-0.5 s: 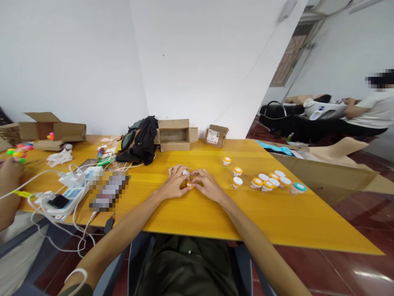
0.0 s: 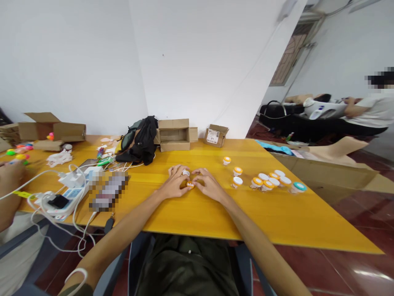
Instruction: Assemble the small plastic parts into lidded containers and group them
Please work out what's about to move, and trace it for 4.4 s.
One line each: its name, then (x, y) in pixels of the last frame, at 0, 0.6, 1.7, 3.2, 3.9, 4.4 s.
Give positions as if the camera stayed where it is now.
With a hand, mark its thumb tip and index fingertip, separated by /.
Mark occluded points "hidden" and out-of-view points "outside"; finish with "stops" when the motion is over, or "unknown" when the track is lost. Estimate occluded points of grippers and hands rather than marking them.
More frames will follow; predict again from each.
right hand: (193, 183)/(191, 186) (199, 176)/(195, 178) (192, 182)/(189, 187) (194, 182)/(192, 185) stops

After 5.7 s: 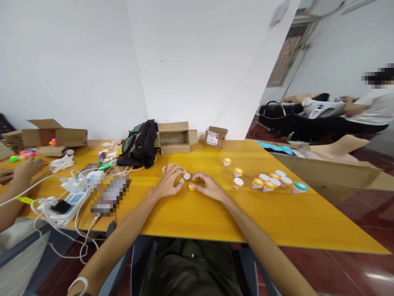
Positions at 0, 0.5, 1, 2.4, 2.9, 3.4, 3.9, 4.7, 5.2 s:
white round plastic lid: (187, 176) (187, 176) (186, 176) (192, 178) (199, 175) (193, 183) (192, 185) stops
left hand: (182, 183)/(187, 177) (179, 182)/(182, 175) (186, 180)/(188, 176) (191, 178)/(191, 181) (191, 193)/(193, 185) (192, 193)/(192, 187) stops
right hand: (191, 186)/(191, 183) (190, 191)/(191, 187) (189, 194)/(189, 188) (192, 180)/(190, 181) (200, 174)/(199, 176) (190, 189)/(194, 185) (189, 192)/(193, 190) (189, 191)/(190, 191) (188, 192)/(187, 189)

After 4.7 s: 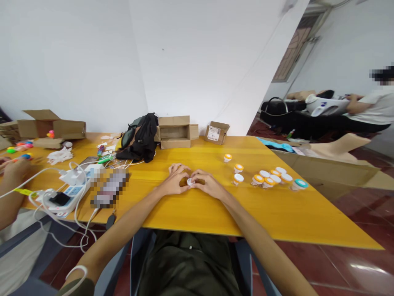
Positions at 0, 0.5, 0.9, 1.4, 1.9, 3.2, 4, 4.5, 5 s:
left hand: (192, 187)/(190, 184) (191, 187)/(191, 183) (190, 187)/(190, 181) (181, 173)/(183, 166) (175, 170)/(176, 165) (172, 174)/(176, 164) (181, 174)/(182, 175) (186, 169)/(186, 171) (189, 170)/(191, 171)
right hand: (188, 186)/(189, 186) (188, 187)/(186, 184) (187, 187)/(187, 183) (187, 192)/(186, 179) (187, 190)/(185, 179) (188, 174)/(187, 172) (184, 168)/(184, 169) (187, 165)/(185, 166) (188, 164)/(186, 165)

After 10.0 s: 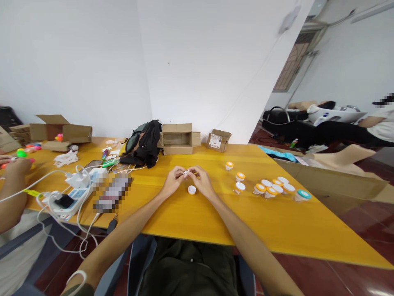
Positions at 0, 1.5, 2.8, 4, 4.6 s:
small white plastic part: (185, 173) (190, 172) (192, 168) (187, 170) (186, 171)
left hand: (190, 174)/(186, 175) (178, 176)/(180, 172) (185, 170)/(188, 172) (188, 173)/(184, 168) (189, 172)/(186, 169)

